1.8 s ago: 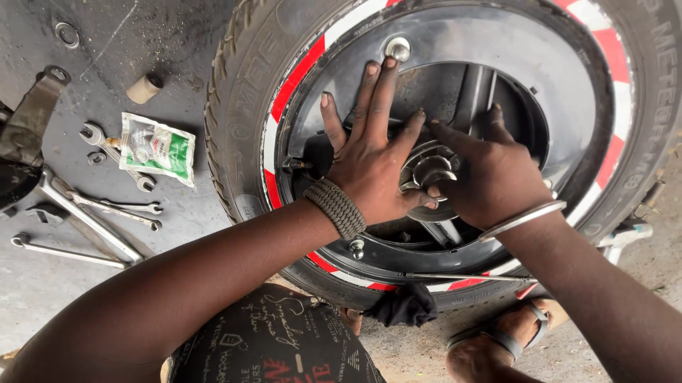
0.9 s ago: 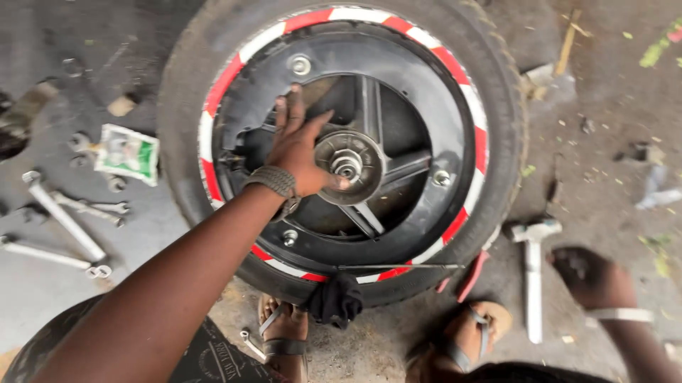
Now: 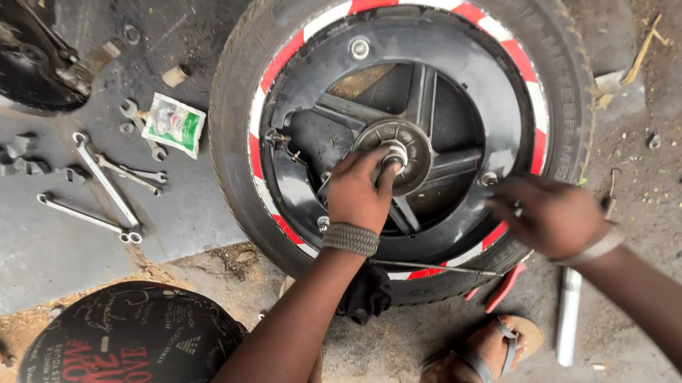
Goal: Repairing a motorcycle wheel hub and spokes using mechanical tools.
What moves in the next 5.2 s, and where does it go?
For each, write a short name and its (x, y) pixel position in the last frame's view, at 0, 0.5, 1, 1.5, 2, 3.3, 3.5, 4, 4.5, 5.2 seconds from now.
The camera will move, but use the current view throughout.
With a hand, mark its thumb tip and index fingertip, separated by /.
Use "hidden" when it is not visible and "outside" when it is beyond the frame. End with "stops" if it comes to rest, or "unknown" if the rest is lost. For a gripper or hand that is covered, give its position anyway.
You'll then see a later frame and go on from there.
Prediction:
steel hammer with chrome handle: (570, 293) (579, 287) (640, 272) (471, 180) (435, 184) (434, 181) (434, 179) (432, 175) (431, 170) (418, 174)
left hand: (394, 165)/(385, 147) (395, 156)/(388, 153) (389, 156)/(377, 151) (382, 151)/(374, 152) (384, 149)/(377, 153) (383, 149)/(375, 148) (383, 150)/(376, 148) (383, 145)/(376, 147) (378, 153)/(366, 149) (380, 158)/(337, 168)
right hand: (493, 206)/(497, 189) (564, 290)/(590, 285) (608, 270)/(639, 275) (452, 191)/(455, 154) (427, 183)/(436, 155) (428, 180)/(433, 149) (428, 180)/(431, 147) (427, 178)/(431, 149) (430, 174)/(437, 152) (423, 174)/(431, 159)

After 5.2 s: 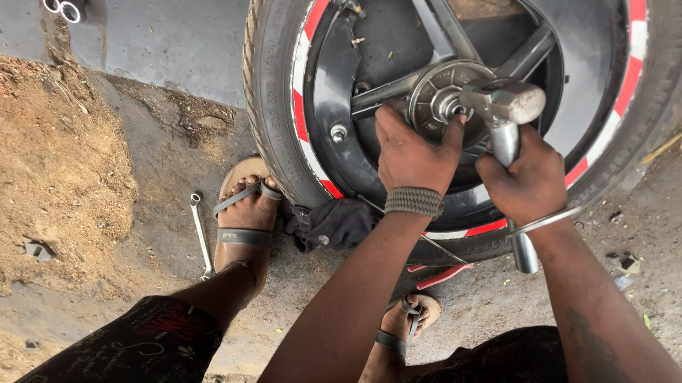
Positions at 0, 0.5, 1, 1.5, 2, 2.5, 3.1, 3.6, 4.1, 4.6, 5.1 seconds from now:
steel hammer with chrome handle: (507, 157) (503, 161) (496, 158) (504, 158) (501, 155) (513, 176) (483, 186) (486, 187) (491, 185) (488, 181) (521, 167)
left hand: (462, 120)/(400, 108) (460, 120)/(384, 72) (462, 127)/(388, 70) (465, 126)/(390, 67) (465, 128)/(395, 66) (465, 94)/(407, 55) (466, 101)/(427, 57) (467, 98)/(428, 54) (468, 97)/(427, 56) (469, 100)/(425, 66) (460, 119)/(428, 54)
right hand: (486, 157)/(500, 145) (482, 159)/(496, 143) (477, 158)/(492, 126) (481, 154)/(498, 122) (483, 158)/(498, 125) (485, 175)/(504, 163) (465, 182)/(487, 164) (466, 186)/(489, 166) (474, 186)/(495, 160) (477, 183)/(497, 156) (499, 165)/(521, 133)

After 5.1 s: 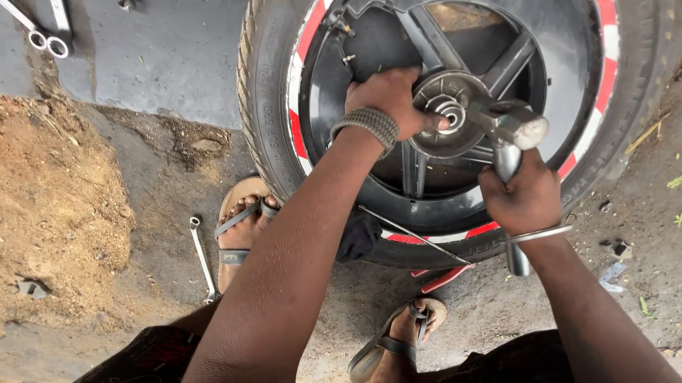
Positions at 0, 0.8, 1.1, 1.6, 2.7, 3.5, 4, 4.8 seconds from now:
steel hammer with chrome handle: (507, 173) (492, 166) (493, 168) (491, 178) (505, 170) (490, 173) (518, 176) (516, 178)
left hand: (451, 130)/(416, 70) (448, 128)/(416, 75) (441, 133)/(417, 81) (418, 123)/(418, 79) (441, 126)/(407, 86) (411, 142)/(408, 75) (454, 123)/(411, 89) (453, 126)/(425, 47)
right hand: (487, 172)/(505, 142) (477, 161)/(496, 133) (475, 162)/(490, 128) (472, 180)/(490, 149) (482, 163)/(500, 134) (475, 170)/(490, 142) (499, 173)/(517, 159) (494, 175)/(509, 162)

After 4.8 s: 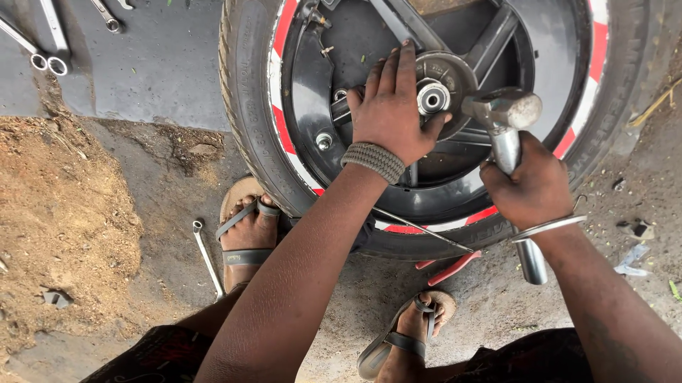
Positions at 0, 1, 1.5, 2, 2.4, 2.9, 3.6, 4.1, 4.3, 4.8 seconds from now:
tiny thin metal shim: hidden hidden hidden hidden (448, 83) (480, 163) (470, 175) (439, 135) (435, 126) (433, 124)
left hand: (441, 119)/(402, 42) (442, 110)/(402, 37) (444, 116)/(450, 87) (457, 105)/(454, 93) (446, 79)/(448, 71) (466, 160)/(480, 154) (458, 171)/(459, 179) (416, 144)/(400, 88) (428, 151)/(407, 77) (432, 148)/(411, 75)
right hand: (487, 167)/(501, 151) (484, 159)/(494, 156) (485, 163)/(493, 159) (484, 166)/(490, 162) (488, 167)/(493, 166) (505, 193)/(521, 197) (484, 196)/(480, 174) (459, 141)/(444, 127) (457, 136)/(436, 121) (462, 133)/(437, 122)

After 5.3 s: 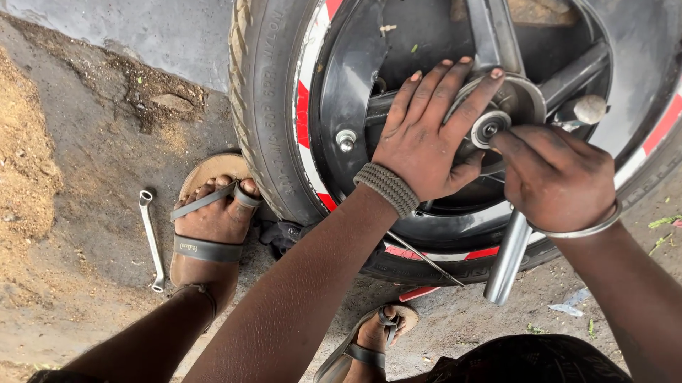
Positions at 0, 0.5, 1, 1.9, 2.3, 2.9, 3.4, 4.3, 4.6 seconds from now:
tiny thin metal shim: (492, 136) (491, 140) (490, 139) (489, 143) (488, 144) (490, 147) hidden hidden (534, 221)
left hand: (472, 158)/(497, 73) (469, 158)/(496, 76) (475, 160)/(493, 77) (481, 159)/(495, 76) (491, 161)/(496, 77) (472, 161)/(497, 80) (473, 171)/(496, 82) (471, 172)/(494, 94) (550, 242)/(557, 210)
right hand: (514, 149)/(498, 135) (507, 150)/(496, 141) (497, 147)/(500, 136) (499, 149)/(500, 141) (495, 149)/(500, 142) (500, 154)/(500, 143) (497, 163)/(514, 144) (528, 184)/(534, 173) (551, 229)/(537, 227)

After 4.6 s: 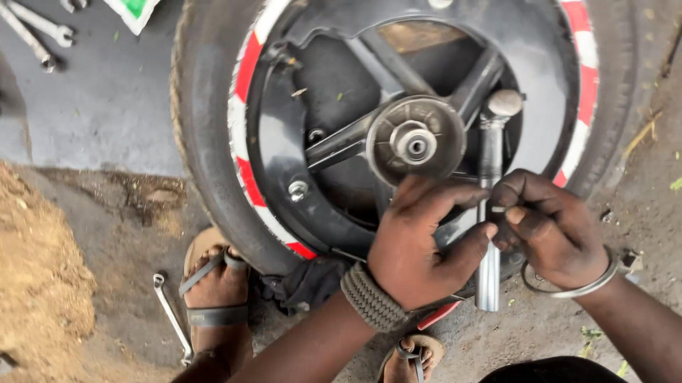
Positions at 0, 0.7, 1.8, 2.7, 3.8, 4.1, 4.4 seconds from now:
tiny thin metal shim: (498, 210) (606, 295) (676, 344) (641, 302) hidden hidden hidden
left hand: (484, 229)/(480, 197) (611, 304)/(600, 297) (653, 352)/(662, 338) (630, 307)/(637, 299) (364, 180)/(373, 148) (371, 193)/(393, 159) (367, 193)/(397, 154)
right hand: (516, 213)/(503, 215) (592, 300)/(622, 277) (669, 337)/outside (639, 301)/(659, 290) (595, 173)/(587, 169) (512, 244)/(512, 216) (444, 303)/(444, 277)

